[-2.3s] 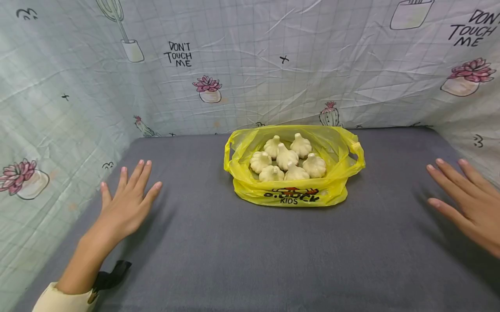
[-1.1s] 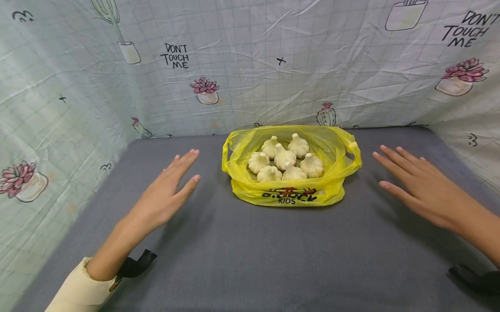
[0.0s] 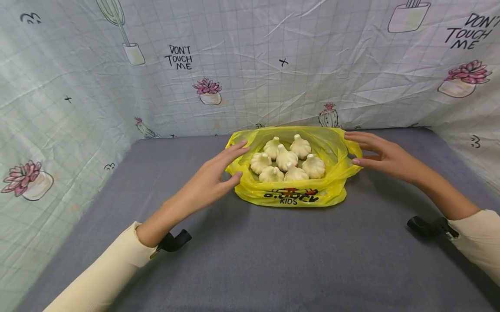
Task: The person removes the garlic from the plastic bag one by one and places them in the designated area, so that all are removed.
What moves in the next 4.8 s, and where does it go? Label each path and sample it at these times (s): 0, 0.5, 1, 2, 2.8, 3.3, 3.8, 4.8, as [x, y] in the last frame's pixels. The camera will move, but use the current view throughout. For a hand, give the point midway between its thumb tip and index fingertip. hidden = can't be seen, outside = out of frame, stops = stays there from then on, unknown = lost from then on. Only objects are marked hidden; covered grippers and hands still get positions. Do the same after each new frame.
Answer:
white garlic bulb: [271, 175] [271, 175] [271, 175] [271, 175] [272, 176] [270, 176] [269, 176] [261, 169]
left hand: [245, 161] [264, 160] [274, 164] [276, 173] [276, 176] [274, 173] [274, 172] [270, 157]
right hand: [347, 149] [338, 154] [334, 157] [333, 166] stops

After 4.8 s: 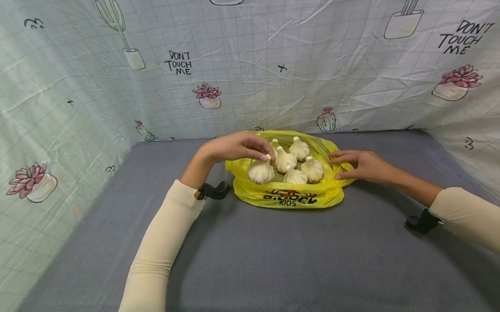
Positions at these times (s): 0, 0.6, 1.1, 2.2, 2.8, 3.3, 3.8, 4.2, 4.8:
white garlic bulb: [261, 172] [240, 165] [220, 164] [205, 165] [202, 166] [202, 166] [198, 165] [193, 164] [188, 162]
left hand: [270, 160] [248, 150] [222, 148] [205, 149] [201, 151] [200, 150] [196, 149] [192, 150] [185, 149]

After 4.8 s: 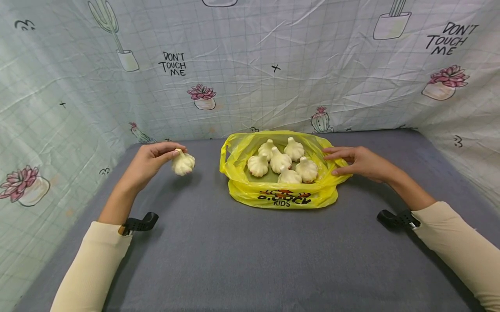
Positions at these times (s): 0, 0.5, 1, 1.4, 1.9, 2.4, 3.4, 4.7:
white garlic bulb: [183, 163] [180, 162] [175, 165] [172, 162] [168, 163] [168, 167] stops
left hand: [180, 150] [177, 150] [173, 152] [169, 150] [165, 150] [164, 154] [197, 136] [274, 165]

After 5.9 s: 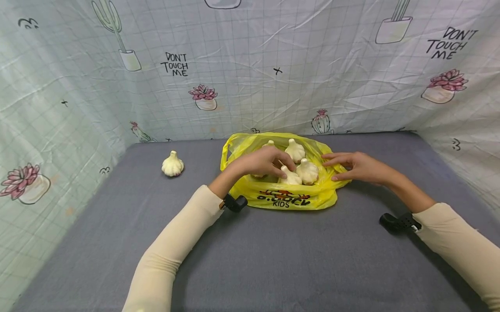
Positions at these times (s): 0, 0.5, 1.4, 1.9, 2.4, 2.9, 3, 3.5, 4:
white garlic bulb: [290, 179] [290, 179] [292, 181] [293, 182] [290, 182] [287, 179] [285, 177] [269, 169] [246, 168]
left hand: [290, 175] [289, 174] [291, 175] [295, 177] [294, 176] [289, 171] [287, 168] [268, 159] [244, 157]

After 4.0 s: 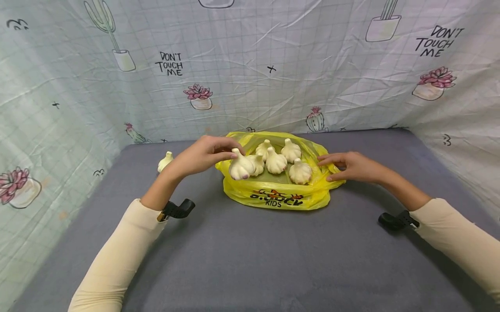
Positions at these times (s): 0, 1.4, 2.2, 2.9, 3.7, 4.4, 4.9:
white garlic bulb: [241, 166] [217, 169] [214, 168] [210, 167] [205, 167] [200, 163] [196, 163]
left hand: [239, 155] [211, 159] [207, 157] [204, 156] [199, 157] [194, 155] [191, 153]
right hand: [321, 173] [323, 171] [324, 171] [325, 171] [327, 168] stops

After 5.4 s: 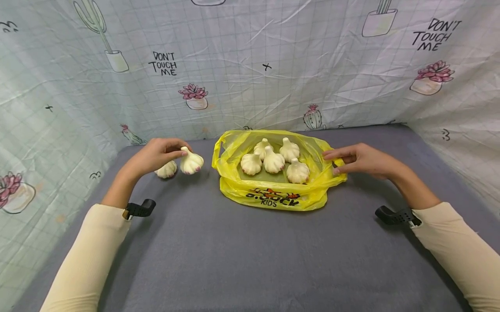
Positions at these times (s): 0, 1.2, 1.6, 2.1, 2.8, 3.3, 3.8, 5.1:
white garlic bulb: [191, 162] [186, 164] [187, 166] [186, 166] [183, 164] stops
left hand: [187, 152] [185, 155] [185, 156] [183, 158] [180, 157] [181, 150] [202, 145] [266, 155]

